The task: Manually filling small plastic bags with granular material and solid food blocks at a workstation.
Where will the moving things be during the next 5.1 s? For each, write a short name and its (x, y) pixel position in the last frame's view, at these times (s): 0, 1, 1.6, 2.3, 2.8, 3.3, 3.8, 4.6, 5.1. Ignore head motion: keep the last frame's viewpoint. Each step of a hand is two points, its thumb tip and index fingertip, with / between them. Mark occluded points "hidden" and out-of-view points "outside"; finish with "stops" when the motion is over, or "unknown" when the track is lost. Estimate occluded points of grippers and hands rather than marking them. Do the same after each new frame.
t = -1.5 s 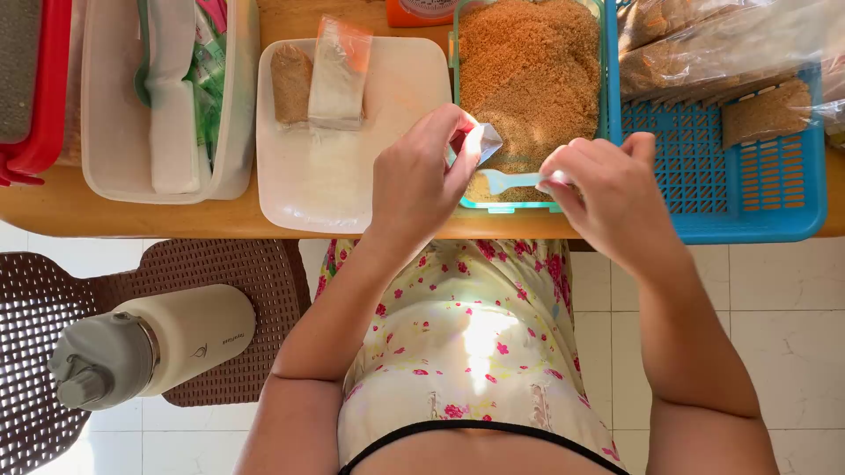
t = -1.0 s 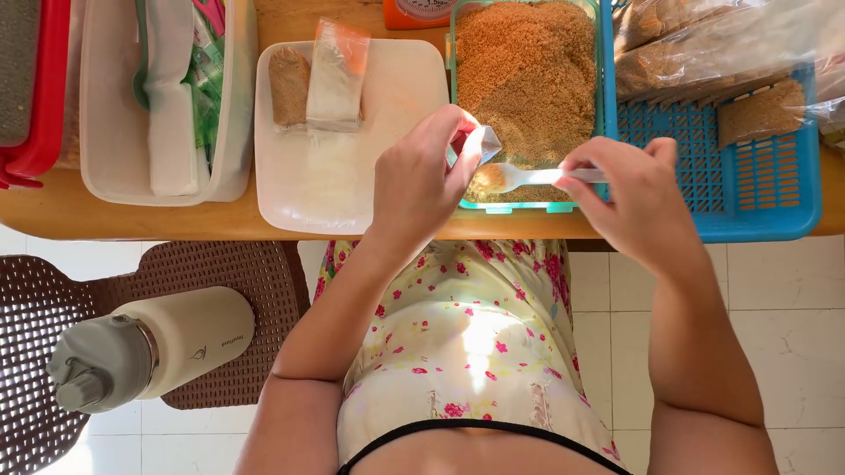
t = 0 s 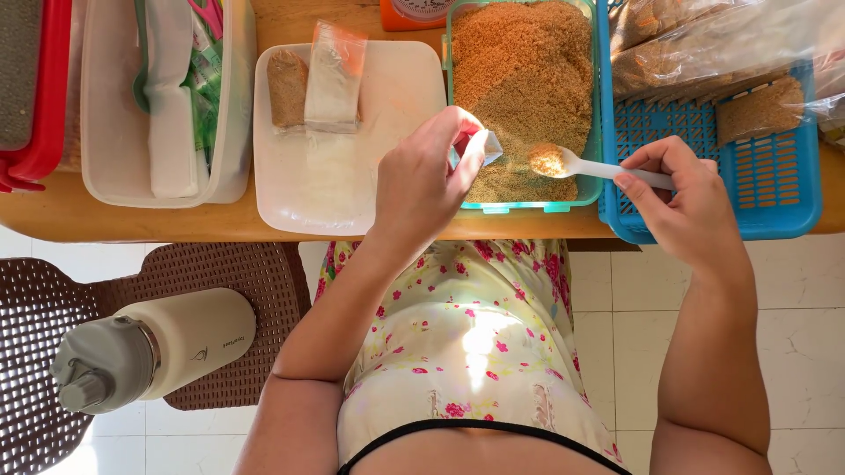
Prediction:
white plastic spoon: (597, 169) (559, 170) (548, 169) (506, 141) (554, 142) (588, 180) (520, 186) (600, 171) (601, 168)
small clear plastic bag: (483, 150) (458, 165) (463, 166) (446, 148) (471, 142) (477, 145) (478, 148) stops
left hand: (477, 146)/(470, 147) (477, 155)/(477, 150) (487, 147)/(483, 148) (458, 131)/(458, 132) (467, 134)/(462, 137) (471, 142)/(465, 142) (469, 149)/(466, 141) stops
right hand: (619, 176)/(630, 174) (580, 181)/(592, 177) (568, 178)/(584, 177) (565, 125)/(536, 156) (587, 143)/(599, 162) (614, 171)/(627, 199) (536, 185)/(542, 184) (624, 181)/(632, 178) (625, 176)/(635, 174)

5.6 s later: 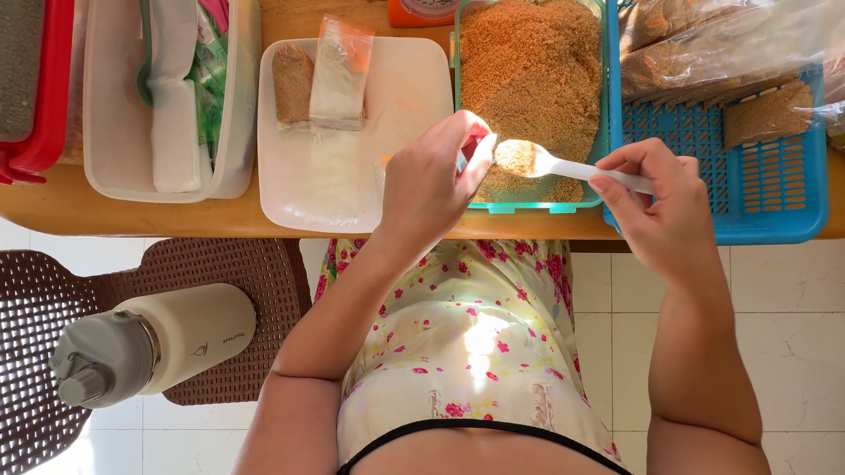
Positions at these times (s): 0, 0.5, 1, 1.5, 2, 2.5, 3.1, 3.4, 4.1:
white plastic spoon: (570, 169) (558, 169) (540, 162) (510, 154) (587, 157) (531, 168) (527, 180) (579, 174) (613, 174)
small clear plastic bag: (463, 160) (467, 164) (474, 163) (453, 150) (485, 154) stops
left hand: (487, 145)/(480, 147) (487, 148)/(484, 150) (495, 151)/(489, 151) (462, 130)/(460, 138) (480, 144)/(474, 149) (473, 141)/(471, 147) (474, 138)/(470, 144) (474, 142)/(471, 144) (480, 149)/(469, 151)
right hand: (595, 179)/(605, 176) (579, 181)/(591, 180) (556, 164)/(569, 169) (541, 145)/(542, 174) (614, 157)/(627, 161) (553, 169)/(558, 172) (549, 185)/(550, 175) (603, 182)/(610, 178) (636, 181)/(644, 179)

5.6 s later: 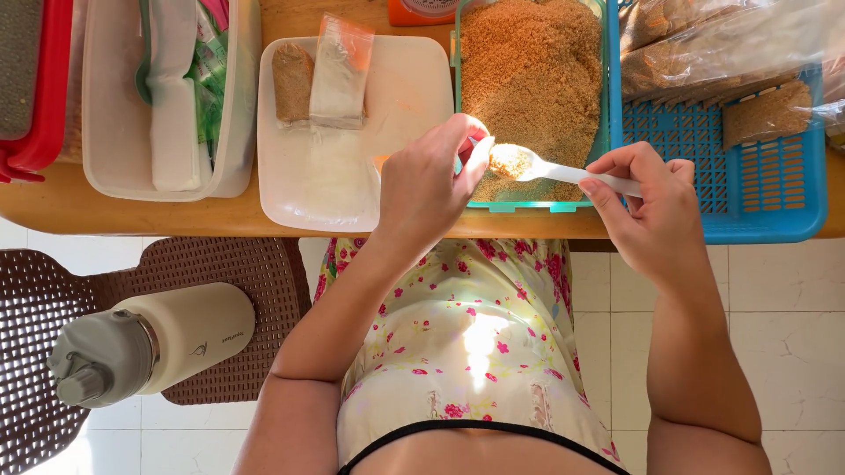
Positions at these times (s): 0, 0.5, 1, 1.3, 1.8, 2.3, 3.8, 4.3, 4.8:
white plastic spoon: (564, 173) (560, 171) (554, 171) (549, 168) (518, 153) (509, 146) (539, 184) (526, 180) (599, 176)
small clear plastic bag: (462, 160) (466, 163) (475, 163) (476, 163) (473, 150) (460, 152) (482, 152) stops
left hand: (479, 155)/(476, 148) (484, 150)/(481, 151) (502, 143)/(489, 147) (504, 145)/(493, 149) (483, 137)/(475, 141) (456, 131)/(453, 136) (479, 141)/(471, 146) (480, 141)/(471, 147) (484, 139)/(472, 152)
right hand: (582, 184)/(594, 180) (578, 181)/(590, 180) (573, 179)/(587, 181) (564, 175)/(578, 179) (522, 146)/(540, 158) (545, 131)/(544, 164) (573, 179)/(571, 178) (551, 182)/(552, 178) (627, 184)/(633, 183)

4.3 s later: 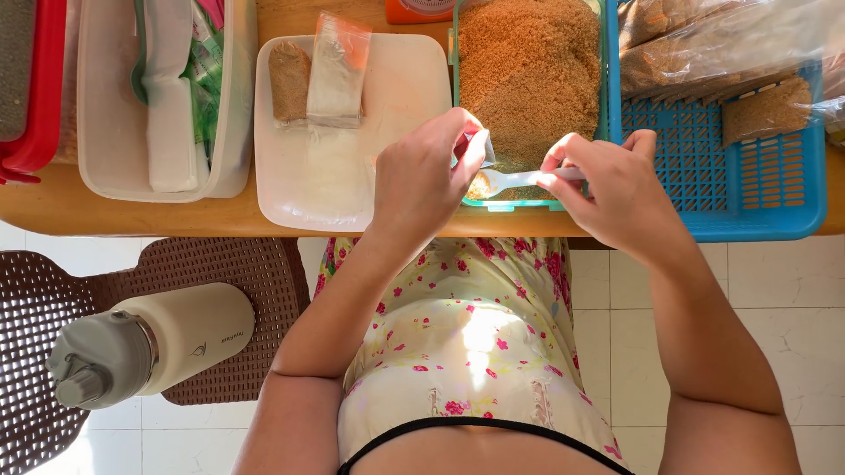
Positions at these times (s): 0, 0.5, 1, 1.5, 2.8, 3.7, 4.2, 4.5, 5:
white plastic spoon: (526, 178) (599, 174) (603, 170) (566, 173) (545, 169) (502, 147) (578, 153) (526, 163) (574, 156)
small clear plastic bag: (482, 150) (484, 150) (484, 153) (479, 156) (471, 160) (454, 147) (480, 149) (477, 143) (474, 143)
left hand: (479, 139)/(470, 146) (483, 138)/(471, 151) (482, 139)/(475, 150) (479, 145)/(477, 155) (489, 141)/(476, 153) (451, 126)/(449, 138) (473, 134)/(464, 152) stops
right hand: (550, 181)/(551, 177) (627, 182)/(633, 181) (626, 180)/(635, 177) (591, 183)/(599, 180) (563, 173)/(577, 177) (553, 135)/(534, 165) (608, 149)/(613, 168) (550, 165)/(551, 166) (601, 146)/(609, 161)

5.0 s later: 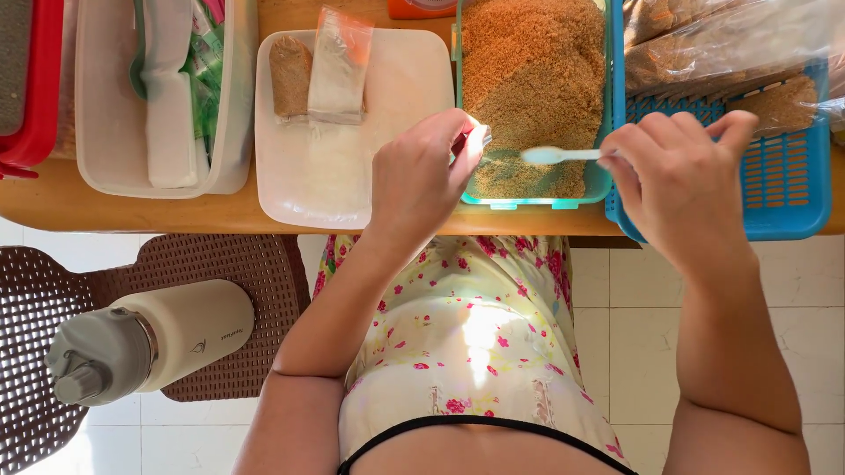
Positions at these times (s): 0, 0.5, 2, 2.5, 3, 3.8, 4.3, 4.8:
white plastic spoon: (578, 154) (587, 150) (529, 171) (604, 169) (606, 166) (599, 166) (567, 168) (564, 164)
small clear plastic bag: (478, 141) (478, 141) (472, 142) (473, 144) (472, 142) (480, 146) (472, 152) (467, 159)
left hand: (473, 133)/(466, 150) (475, 134)/(467, 152) (468, 134)/(464, 150) (473, 136)/(464, 152) (469, 135)/(460, 142) (484, 139)/(471, 144) stops
right hand: (605, 145)/(613, 159) (657, 136)/(631, 164) (560, 174)/(562, 167) (628, 177)/(637, 175) (627, 175)/(637, 172) (624, 175)/(636, 174) (593, 177)/(602, 173) (585, 171)/(596, 171)

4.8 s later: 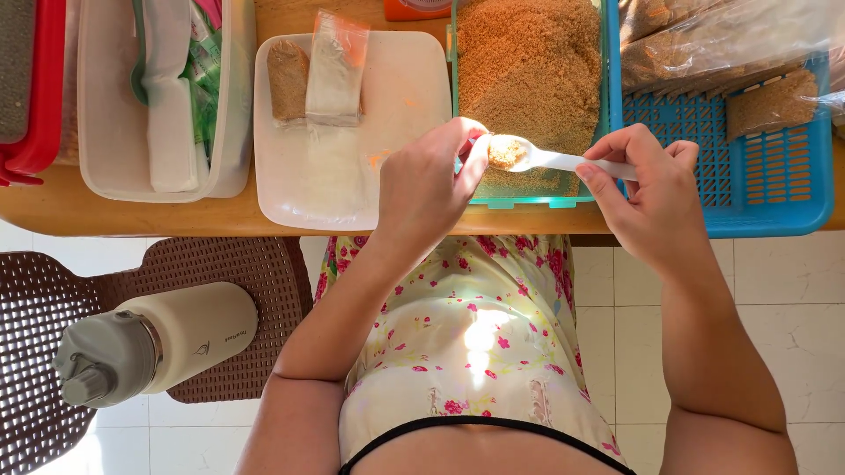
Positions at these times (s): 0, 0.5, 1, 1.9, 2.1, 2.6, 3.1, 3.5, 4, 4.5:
white plastic spoon: (560, 161) (547, 164) (538, 161) (513, 149) (546, 144) (526, 151) (527, 167) (538, 179) (518, 177) (569, 162)
left hand: (481, 143)/(476, 150) (491, 146)/(486, 143) (479, 138)/(467, 152) (459, 133)/(444, 150) (456, 128)/(449, 142) (465, 136)/(456, 145) (459, 133)/(452, 146) stops
right hand: (581, 168)/(593, 167) (567, 163)/(583, 170) (557, 162)/(575, 167) (554, 131)/(563, 184) (572, 141)/(588, 158) (551, 147)/(551, 157) (548, 163)/(556, 171) (562, 171)/(561, 182) (538, 170)/(534, 181) (594, 166)/(587, 165)

